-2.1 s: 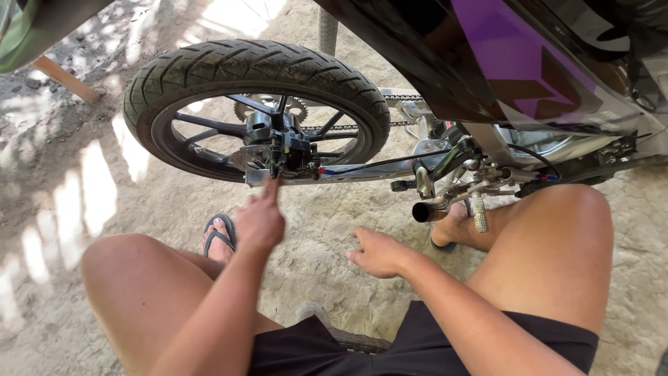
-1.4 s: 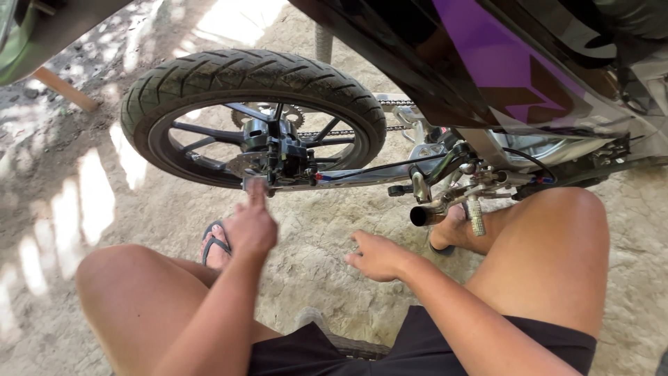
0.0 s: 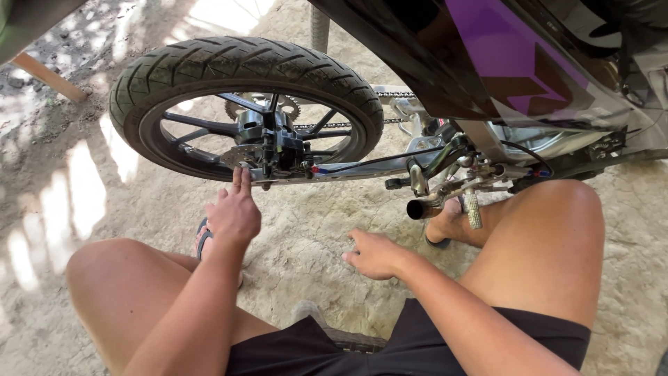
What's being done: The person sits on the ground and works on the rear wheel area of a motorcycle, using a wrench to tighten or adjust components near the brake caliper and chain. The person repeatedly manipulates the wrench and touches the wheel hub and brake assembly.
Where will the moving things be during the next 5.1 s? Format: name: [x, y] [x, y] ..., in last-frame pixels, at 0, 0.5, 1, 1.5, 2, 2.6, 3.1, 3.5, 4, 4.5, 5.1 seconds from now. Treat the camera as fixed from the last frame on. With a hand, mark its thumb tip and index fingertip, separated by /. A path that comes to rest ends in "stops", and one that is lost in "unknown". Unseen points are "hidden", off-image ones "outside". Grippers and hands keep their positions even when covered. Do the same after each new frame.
small gray piece of sandpaper: [242, 168] [273, 177] [293, 178] [253, 178] [252, 178] [284, 178] [238, 174] [241, 173] [286, 177] [244, 174] [240, 179]
left hand: [246, 203]/[245, 167] [278, 201]/[278, 171] [294, 206]/[295, 174] [268, 209]/[264, 177] [260, 209]/[257, 173] [286, 204]/[284, 173] [261, 209]/[245, 173] [260, 212]/[248, 172] [294, 200]/[289, 169] [262, 209]/[249, 175] [254, 216]/[240, 175]

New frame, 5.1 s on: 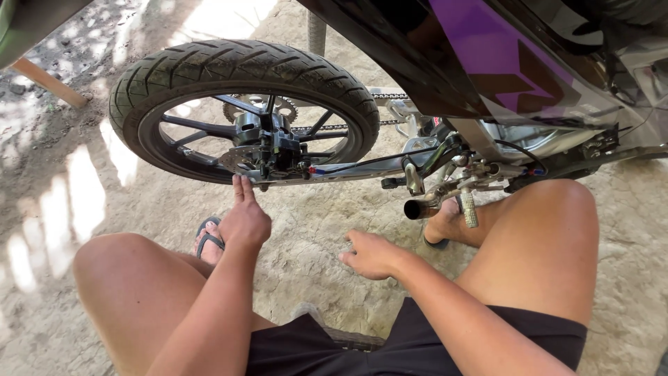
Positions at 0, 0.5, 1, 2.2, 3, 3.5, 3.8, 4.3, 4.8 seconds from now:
small gray piece of sandpaper: [240, 178] [280, 175] [232, 179] [257, 172] [240, 171] [240, 171] [286, 177] [238, 170] [280, 178]
left hand: [254, 214]/[241, 173] [284, 208]/[276, 172] [254, 215]/[237, 175] [261, 210]/[262, 169] [250, 204]/[242, 166] [251, 201]/[250, 168] [291, 203]/[282, 172] [247, 209]/[240, 168] [285, 206]/[284, 169]

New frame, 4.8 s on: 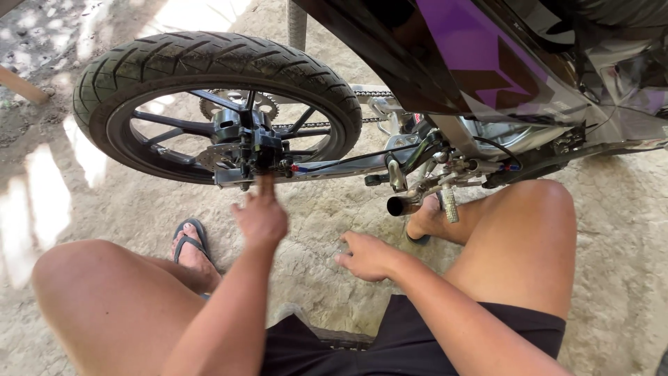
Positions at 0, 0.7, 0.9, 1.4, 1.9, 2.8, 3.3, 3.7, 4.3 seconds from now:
small gray piece of sandpaper: [265, 175] [285, 174] [232, 169] [290, 171] [229, 170] [271, 173] [232, 169] [281, 172] [271, 173]
left hand: [270, 203]/[269, 166] [288, 208]/[285, 170] [243, 207]/[239, 165] [295, 203]/[289, 168] [248, 202]/[236, 163] [278, 207]/[269, 168] [240, 209]/[237, 163] [290, 201]/[283, 166] [277, 205]/[267, 166]
right hand: [337, 259]/[342, 238] [332, 254]/[339, 234] [336, 250]/[342, 230] [332, 247]/[338, 227] [333, 245]/[341, 226] [324, 248]/[331, 229] [332, 246]/[338, 228] stops

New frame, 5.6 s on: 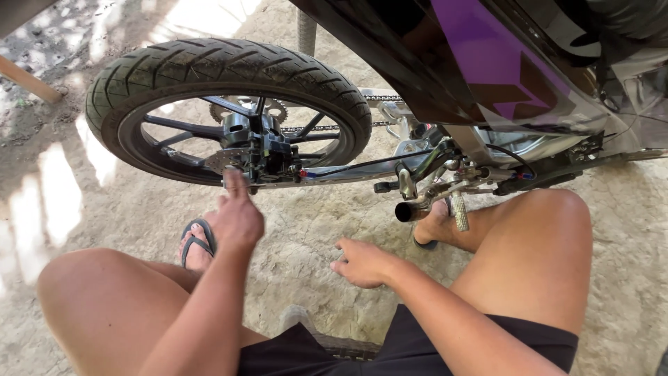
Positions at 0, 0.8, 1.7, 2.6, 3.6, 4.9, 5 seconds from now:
small gray piece of sandpaper: [232, 173] [221, 181] [277, 183] [311, 178] [311, 159] [315, 158] hidden
left hand: [247, 204]/[240, 168] [235, 218]/[221, 179] [266, 190]/[277, 185] [302, 181]/[302, 172] [269, 195]/[273, 186] [251, 186]/[254, 186] [250, 189]/[253, 188]
right hand: [333, 264]/[339, 242] [332, 266]/[338, 245] [326, 204]/[323, 181] [316, 180]/[314, 171] [318, 165]/[313, 162] [319, 167]/[322, 163] [324, 171]/[330, 164]

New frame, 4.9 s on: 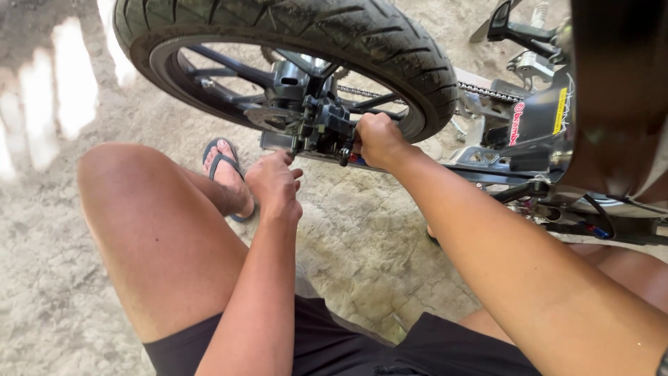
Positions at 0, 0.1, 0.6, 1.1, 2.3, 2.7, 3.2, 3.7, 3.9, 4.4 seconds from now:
left hand: [285, 156]/[287, 155] [282, 159]/[285, 158] [279, 159]/[281, 158] [277, 163]/[281, 164] [274, 159]/[278, 156] [270, 159]/[274, 155] [266, 160]/[270, 155] [261, 165]/[264, 163] [274, 160]/[279, 157] [278, 160]/[282, 155]
right hand: [357, 147]/[362, 144] [361, 153]/[371, 147] [368, 154]/[377, 146] [368, 157]/[379, 149] [369, 151]/[373, 147] [386, 151]/[390, 151] [383, 153]/[387, 151] [387, 146]/[388, 147] [370, 145]/[370, 145] [375, 145]/[375, 146]

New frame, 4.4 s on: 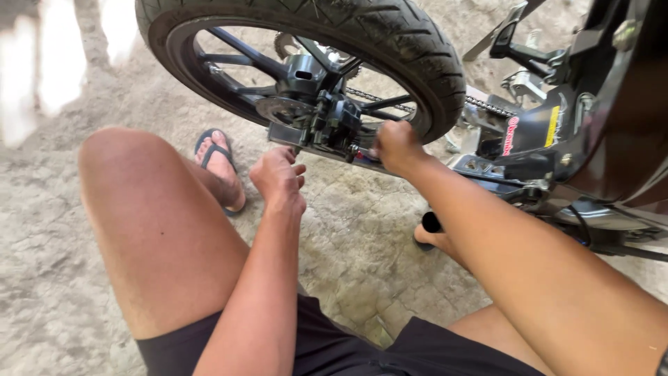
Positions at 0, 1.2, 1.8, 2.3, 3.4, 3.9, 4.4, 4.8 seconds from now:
left hand: [289, 157]/[293, 153] [313, 169]/[318, 170] [320, 175]/[325, 176] [320, 176]/[327, 175] [325, 173]/[331, 175] [319, 173]/[324, 174] stops
right hand: [380, 150]/[380, 151] [368, 151]/[372, 152] [369, 157]/[376, 156] [370, 156]/[375, 146] [376, 157]/[377, 157] [371, 157]/[374, 152] [374, 155]/[377, 155] [387, 164]/[394, 163]

